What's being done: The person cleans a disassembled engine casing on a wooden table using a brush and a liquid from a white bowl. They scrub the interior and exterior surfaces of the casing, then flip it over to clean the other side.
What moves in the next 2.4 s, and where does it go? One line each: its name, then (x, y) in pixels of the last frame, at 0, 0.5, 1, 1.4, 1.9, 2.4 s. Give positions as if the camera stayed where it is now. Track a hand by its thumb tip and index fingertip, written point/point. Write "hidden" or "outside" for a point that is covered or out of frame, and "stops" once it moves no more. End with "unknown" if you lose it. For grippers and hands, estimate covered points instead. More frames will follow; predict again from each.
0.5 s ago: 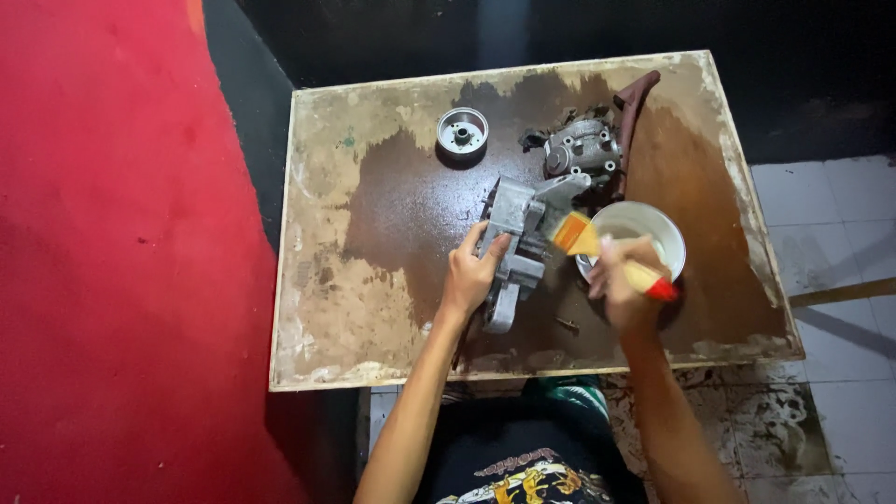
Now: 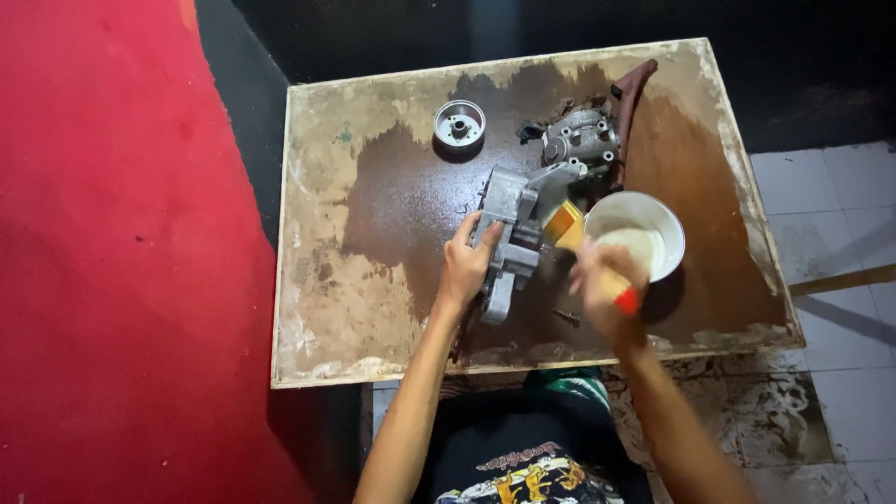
yellow paintbrush with red tip: (585, 249) (586, 268) (574, 254) (586, 252) (583, 262) (562, 250)
right hand: (596, 246)/(596, 262) (590, 277)/(585, 275) (571, 267)/(573, 268) (578, 279)/(588, 285) (585, 274)/(595, 281) (561, 259)/(563, 264)

